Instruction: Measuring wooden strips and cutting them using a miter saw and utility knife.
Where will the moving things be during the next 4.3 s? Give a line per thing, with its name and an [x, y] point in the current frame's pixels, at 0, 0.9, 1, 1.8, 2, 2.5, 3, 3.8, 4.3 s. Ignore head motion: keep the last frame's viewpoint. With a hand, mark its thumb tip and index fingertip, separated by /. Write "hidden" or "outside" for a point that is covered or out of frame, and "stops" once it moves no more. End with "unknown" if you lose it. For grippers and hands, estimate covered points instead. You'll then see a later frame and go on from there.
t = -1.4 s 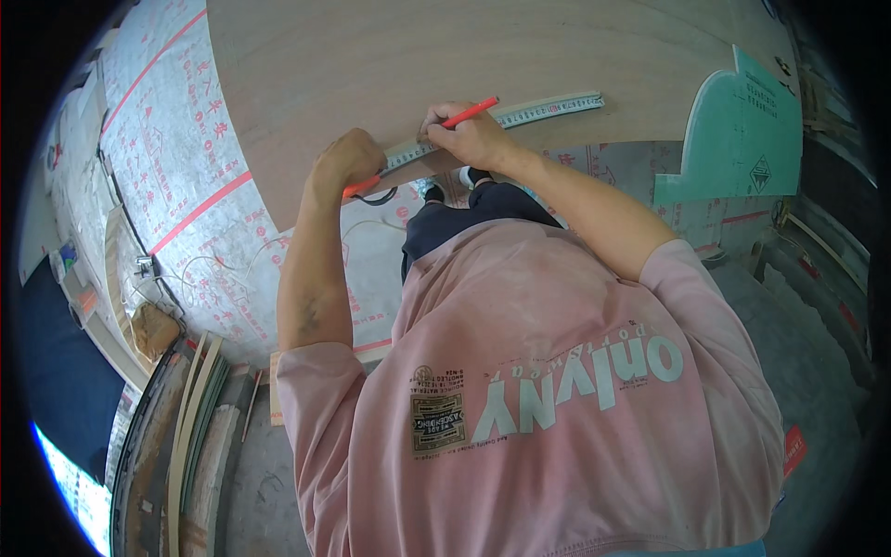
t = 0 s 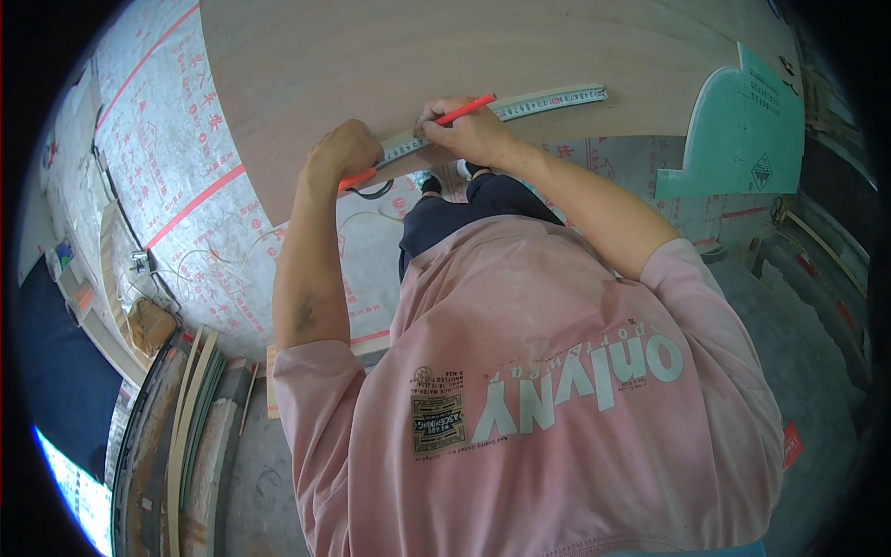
orange tape measure: [359, 175] [360, 175] [359, 175] [375, 209] [388, 219] [411, 224] [407, 227] [402, 223] [341, 213]
red carpenter's pencil: [461, 111] [462, 112] [462, 112] [459, 111] [461, 112] [461, 111] [462, 113] [471, 113] [541, 148]
left hand: [372, 156]/[362, 156] [373, 155]/[361, 156] [374, 155]/[363, 155] [388, 181]/[380, 190] [403, 196]/[395, 206] [422, 209]/[417, 214] [413, 215]/[412, 218] [416, 207]/[411, 213] [353, 202]/[348, 204]
right hand: [424, 131]/[425, 129] [424, 130]/[425, 129] [425, 132]/[426, 130] [425, 129]/[425, 129] [423, 128]/[426, 126] [423, 130]/[426, 129] [424, 128]/[427, 127] [428, 117]/[426, 124] [515, 147]/[513, 119]

